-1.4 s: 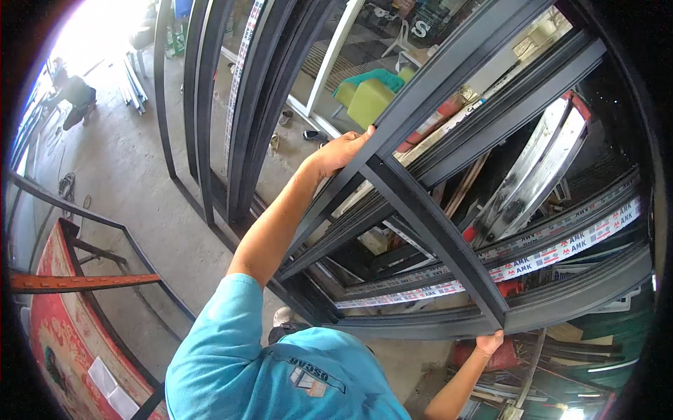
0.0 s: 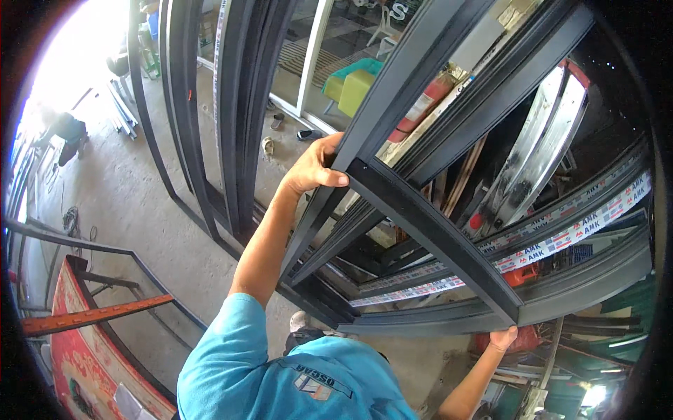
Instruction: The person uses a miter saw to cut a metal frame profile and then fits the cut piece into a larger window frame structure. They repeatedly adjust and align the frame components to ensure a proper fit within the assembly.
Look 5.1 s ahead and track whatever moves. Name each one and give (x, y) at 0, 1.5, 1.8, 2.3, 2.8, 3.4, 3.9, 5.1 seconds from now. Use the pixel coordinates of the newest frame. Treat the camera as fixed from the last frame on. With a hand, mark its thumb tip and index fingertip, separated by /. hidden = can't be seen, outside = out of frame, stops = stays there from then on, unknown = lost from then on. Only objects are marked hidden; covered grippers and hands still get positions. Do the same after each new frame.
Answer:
dark gray aluminum window frame with crossbar: (433, 233) (422, 235) (417, 231) (419, 232) (422, 231) (423, 233) (419, 234) (431, 241)
left hand: (345, 180)/(361, 141) (260, 138)/(268, 127) (257, 118)/(258, 116) (260, 120)/(262, 119) (267, 125)/(266, 119) (271, 129)/(273, 127) (261, 123)/(261, 128) (287, 127)/(282, 137)
right hand: (513, 330)/(510, 302) (497, 317)/(503, 294) (499, 321)/(506, 299) (501, 323)/(505, 295) (504, 324)/(503, 293) (499, 319)/(503, 294) stops

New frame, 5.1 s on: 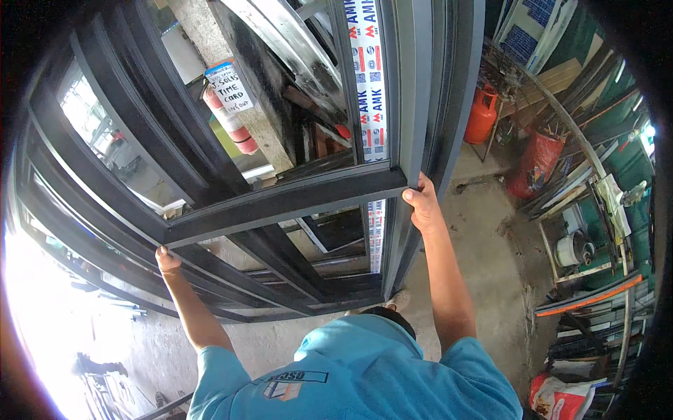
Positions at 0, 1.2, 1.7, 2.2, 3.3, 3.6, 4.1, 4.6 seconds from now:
dark gray aluminum window frame with crossbar: (282, 203) (277, 204) (276, 204) (276, 203) (258, 200) stops
left hand: (161, 239)/(168, 244) (162, 247)/(165, 252) (159, 247)/(163, 249) (161, 244)/(165, 243) (176, 243)/(178, 213) stops
right hand: (403, 192)/(396, 167) (399, 192)/(390, 168) (398, 191)/(389, 166) (398, 191)/(390, 164) (436, 177)/(420, 157) (441, 173)/(425, 156) (442, 174)/(425, 156) (436, 175)/(422, 159)

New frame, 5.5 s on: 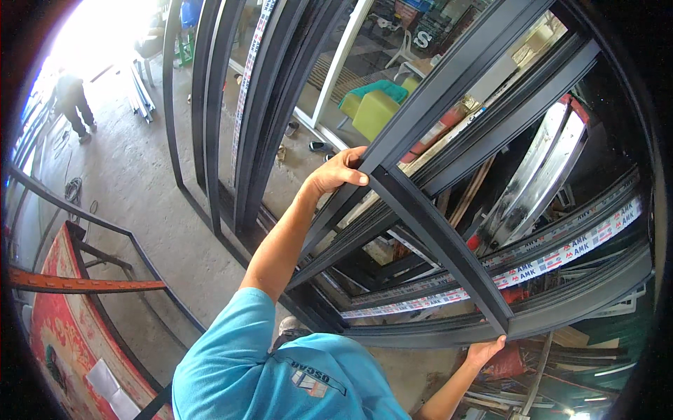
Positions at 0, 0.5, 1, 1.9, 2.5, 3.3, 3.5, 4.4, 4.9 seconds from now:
left hand: (366, 182)/(383, 158) (372, 188)/(385, 158) (370, 187)/(384, 162) (368, 188)/(386, 167) (370, 191)/(388, 174) (370, 191)/(383, 174) (368, 191)/(383, 177) (362, 191)/(371, 170) (327, 165)/(347, 142)
right hand: (504, 338)/(500, 320) (505, 338)/(501, 321) (506, 339)/(502, 320) (511, 339)/(507, 317) (507, 336)/(508, 318) (507, 334)/(505, 316) (508, 333)/(506, 316) (499, 335)/(503, 322) (491, 325)/(497, 312)

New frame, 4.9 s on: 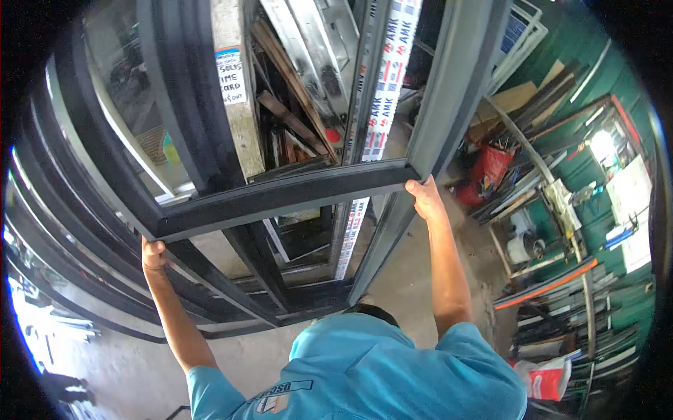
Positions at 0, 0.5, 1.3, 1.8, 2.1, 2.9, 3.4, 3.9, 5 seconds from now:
left hand: (161, 245)/(158, 211) (158, 236)/(157, 220) (156, 239)/(152, 232) (157, 234)/(155, 221) (154, 234)/(153, 219) (151, 237)/(148, 216) (156, 236)/(151, 218) (159, 232)/(158, 225) (153, 237)/(153, 223)

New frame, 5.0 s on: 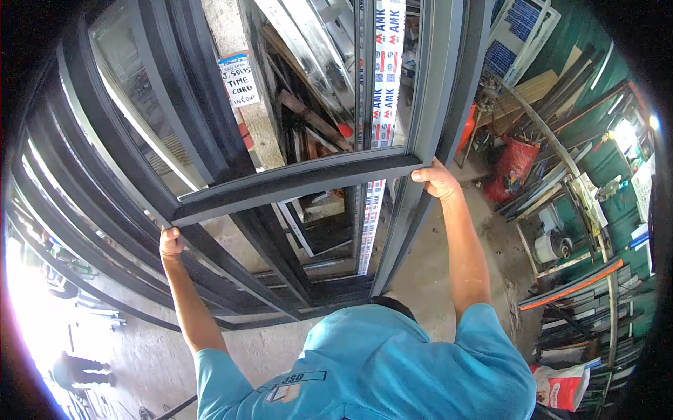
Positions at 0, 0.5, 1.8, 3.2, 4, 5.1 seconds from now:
left hand: (174, 228)/(175, 216) (174, 225)/(176, 220) (175, 229)/(172, 232) (172, 229)/(178, 212) (163, 228)/(169, 218) (159, 238)/(163, 226)

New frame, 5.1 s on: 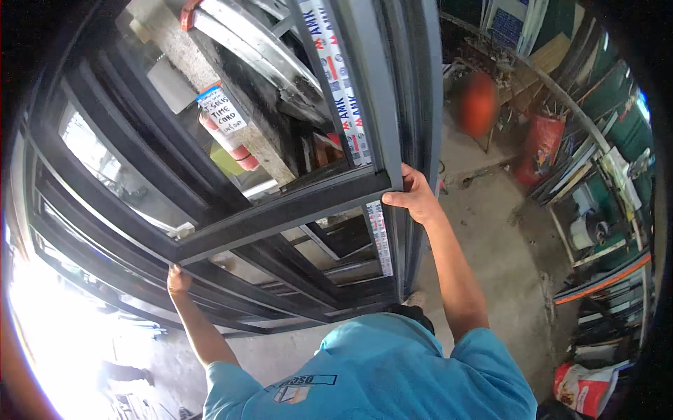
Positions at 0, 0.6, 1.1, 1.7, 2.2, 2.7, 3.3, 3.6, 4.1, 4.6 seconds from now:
left hand: (178, 264)/(182, 252) (326, 201)/(316, 164) (369, 169)/(366, 160) (368, 168)/(364, 161) (370, 167)/(364, 162) (368, 166)/(364, 159) (360, 159)/(357, 155) (361, 161)/(356, 153) (370, 165)/(365, 159) (358, 167)/(356, 150)
right hand: (384, 198)/(380, 169) (395, 195)/(394, 176) (385, 194)/(379, 172) (383, 194)/(376, 173) (384, 194)/(378, 174) (380, 196)/(376, 175) (376, 193)/(371, 176) (375, 192)/(370, 176) (379, 187)/(372, 170) (393, 179)/(392, 156)

